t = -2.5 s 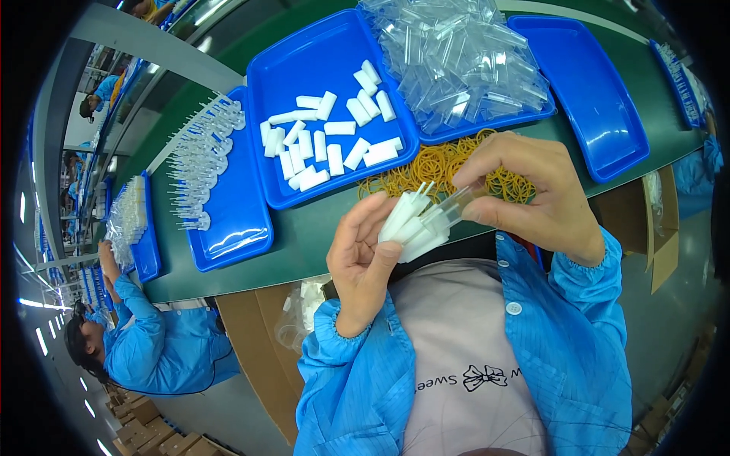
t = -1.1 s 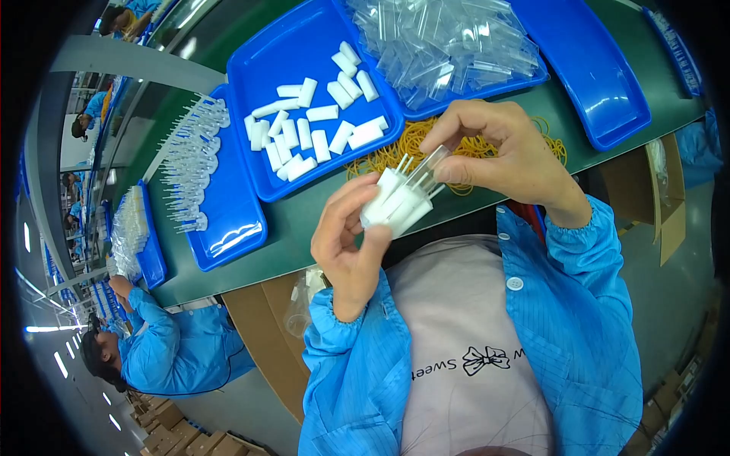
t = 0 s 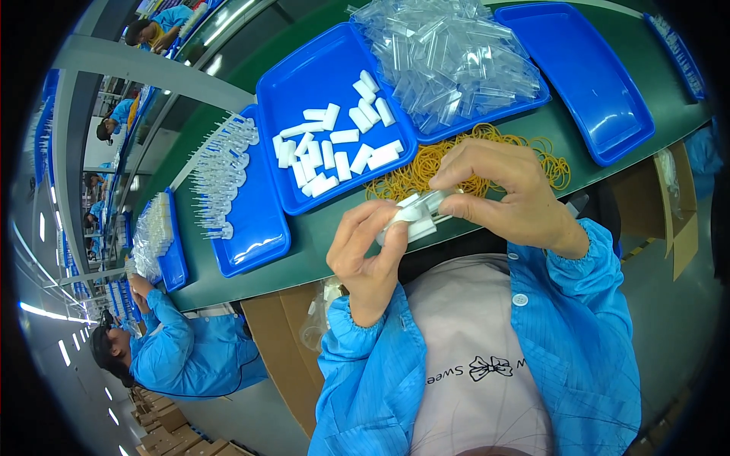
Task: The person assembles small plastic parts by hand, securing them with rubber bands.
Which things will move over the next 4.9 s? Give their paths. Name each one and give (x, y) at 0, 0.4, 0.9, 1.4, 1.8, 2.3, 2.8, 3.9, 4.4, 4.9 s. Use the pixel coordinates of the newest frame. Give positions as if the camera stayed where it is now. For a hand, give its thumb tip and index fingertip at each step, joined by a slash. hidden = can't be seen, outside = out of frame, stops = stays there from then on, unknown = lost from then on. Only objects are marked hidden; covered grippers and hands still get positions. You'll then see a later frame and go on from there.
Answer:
white plastic pronged assembly: (412, 219) (408, 215) (406, 206) (407, 187) (408, 189) (411, 191) (389, 180) (412, 194) (416, 197) (424, 194)
clear plastic sleeve: (430, 202) (431, 185) (432, 179) (445, 157) (437, 180) (425, 194) hidden hidden hidden hidden
clear plastic sleeve: hidden hidden hidden hidden hidden hidden (443, 104) (448, 130) (446, 150) (449, 153)
left hand: (400, 222)/(393, 209) (400, 221)/(392, 207) (405, 216)/(389, 197) (394, 210)/(378, 183) (404, 219)/(373, 194) (410, 222)/(379, 199) (374, 205)/(363, 186) (407, 228)/(382, 189) (410, 235)/(389, 199) (413, 231)/(404, 190)
right hand: (445, 210)/(444, 186) (441, 189)/(438, 170) (442, 189)/(440, 166) (454, 157)/(455, 141) (450, 170)/(456, 162) (434, 187)/(437, 177) (462, 107)/(457, 97) (467, 131)/(449, 113) (462, 156)/(444, 132) (469, 158)/(456, 129)

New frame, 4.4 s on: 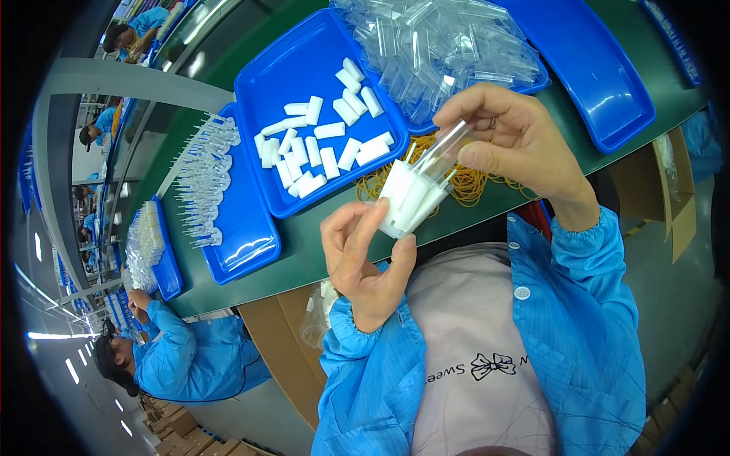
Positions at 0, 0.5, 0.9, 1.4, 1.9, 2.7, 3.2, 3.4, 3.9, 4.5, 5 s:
white plastic pronged assembly: (411, 198) (419, 195) (424, 201) (412, 194) (412, 178) (418, 193) (398, 179) (398, 178) (400, 177) (407, 187) (414, 194)
clear plastic sleeve: (444, 149) (447, 153) (449, 157) (439, 164) (443, 153) (433, 198) hidden hidden hidden hidden hidden
clear plastic sleeve: hidden hidden hidden hidden hidden hidden hidden hidden (455, 72) (461, 133) (450, 151)
left hand: (407, 239)/(382, 204) (409, 235)/(397, 194) (414, 243)/(406, 200) (405, 232)/(397, 195) (389, 209)/(373, 177) (409, 227)/(378, 197) (385, 212)/(365, 176) unknown
right hand: (463, 158)/(441, 128) (470, 159)/(454, 124) (473, 161)/(454, 127) (460, 173)/(445, 138) (462, 158)/(451, 128) (448, 201)/(452, 187) (439, 135)/(426, 112) (426, 77)/(414, 51) (466, 79)/(449, 66) (475, 131)/(463, 119) (463, 146)/(451, 135)

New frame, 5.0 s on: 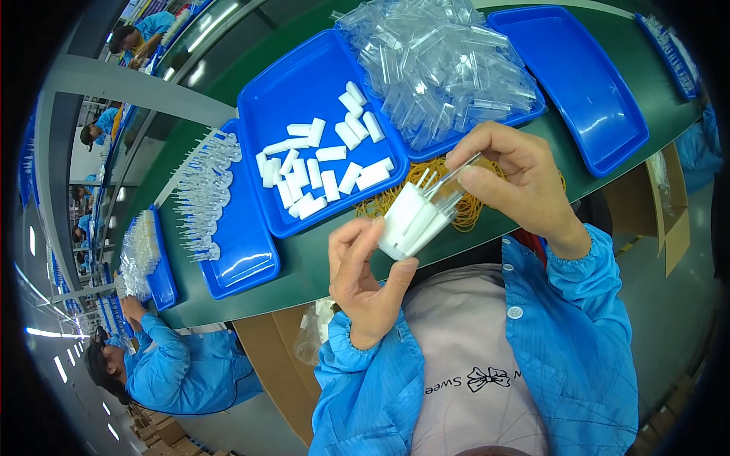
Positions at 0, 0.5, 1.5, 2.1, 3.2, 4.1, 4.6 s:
white plastic pronged assembly: (414, 221) (421, 217) (425, 210) (427, 207) (400, 194) (418, 208) (419, 211)
clear plastic sleeve: (452, 181) (460, 192) (463, 177) (454, 199) hidden hidden hidden
clear plastic sleeve: hidden hidden hidden hidden hidden (462, 143) (457, 166)
left hand: (414, 259)/(374, 221) (414, 257)/(403, 222) (418, 246)/(382, 203) (413, 234)/(392, 205) (377, 220)/(372, 192) (403, 243)/(381, 210) (395, 243)/(373, 195)
right hand: (464, 177)/(453, 166) (474, 187)/(465, 172) (480, 170)/(471, 151) (469, 192)/(466, 178) (471, 75)/(470, 42) (481, 132)/(469, 93) (483, 163)/(465, 100)

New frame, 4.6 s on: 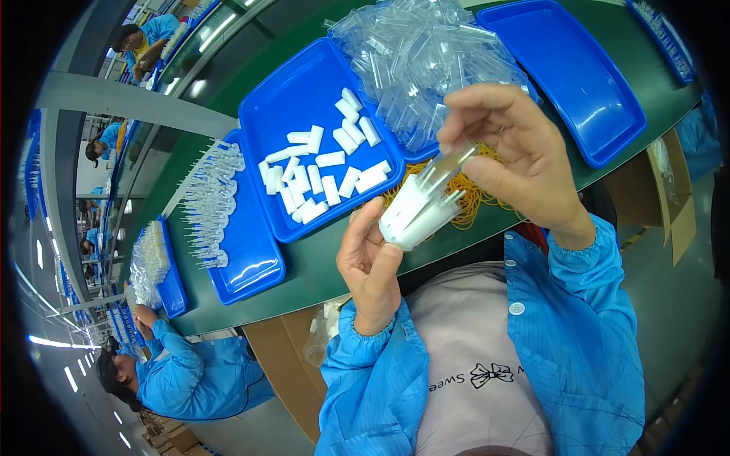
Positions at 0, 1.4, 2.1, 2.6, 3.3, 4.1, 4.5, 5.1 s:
white plastic pronged assembly: (416, 213) (420, 211) (423, 193) (426, 196) (422, 197) (426, 205) (420, 205) (404, 206)
clear plastic sleeve: (446, 166) (453, 177) (457, 169) (454, 170) (453, 171) (443, 210) (436, 212) hidden
left hand: (393, 245)/(371, 199) (408, 250)/(396, 210) (408, 226)/(385, 194) (398, 222)/(393, 192) (405, 227)/(388, 196) (412, 232)/(389, 208) (410, 235)/(387, 200) (381, 240)/(374, 199)
right hand: (472, 162)/(450, 100) (474, 175)/(455, 143) (470, 169)/(472, 148) (467, 169)/(469, 146) (468, 168)/(467, 147) (455, 210)/(457, 189) (446, 213)/(447, 195) (457, 81)/(459, 65)

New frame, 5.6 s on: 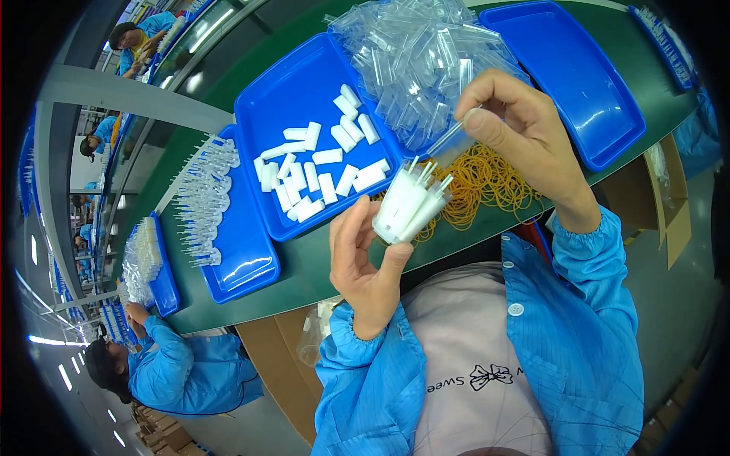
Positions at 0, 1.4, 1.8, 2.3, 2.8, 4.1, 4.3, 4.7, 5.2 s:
white plastic pronged assembly: (407, 206) (428, 206) (423, 204) (431, 203) (430, 203) (384, 225) (378, 230) (398, 240) (461, 239)
clear plastic sleeve: (452, 142) (451, 171) (447, 178) (450, 175) hidden hidden hidden hidden hidden
left hand: (410, 241)/(361, 200) (431, 248)/(411, 208) (428, 245)/(408, 202) (438, 243)/(366, 169) (407, 206)/(431, 179) (348, 209)/(395, 175) (348, 210)/(377, 188) (400, 237)/(393, 208) (483, 248)/(456, 183)
right hand: (469, 123)/(466, 120) (459, 173)/(449, 155) (459, 189)/(449, 163) (451, 160)/(450, 153) (447, 246)/(402, 143) (494, 158)/(488, 136) (511, 148)/(513, 144) (509, 151)/(513, 145) (519, 136)/(520, 135)

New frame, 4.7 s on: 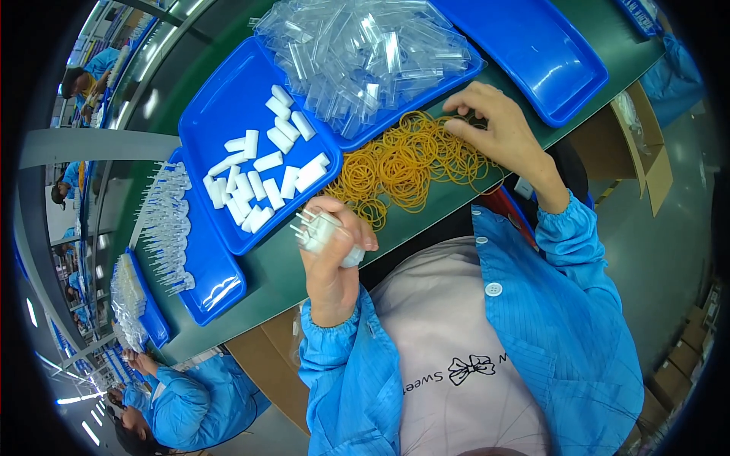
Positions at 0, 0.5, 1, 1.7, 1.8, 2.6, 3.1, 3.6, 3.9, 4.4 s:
white plastic pronged assembly: (330, 238) (405, 224) (421, 196) (422, 204) (422, 205) (369, 242) (457, 237) outside outside outside
yellow rubber band: hidden (461, 106) (436, 88) (410, 215) (407, 221) (361, 224) hidden hidden hidden hidden
left hand: (342, 232)/(333, 202) (440, 229)/(398, 165) (458, 204)/(404, 145) (450, 206)/(433, 174) (444, 210)/(426, 178) (355, 257)/(352, 155) (422, 243)/(408, 161) (231, 266)/(214, 252) (220, 293)/(215, 283) (205, 276)/(187, 276)
right hand: (455, 121)/(459, 113) (460, 103)/(463, 101) (452, 98)/(454, 92) (427, 252)/(422, 246) (437, 259)/(430, 256) (447, 218)/(402, 150) (449, 250)/(438, 216) outside outside (503, 101)/(500, 59)

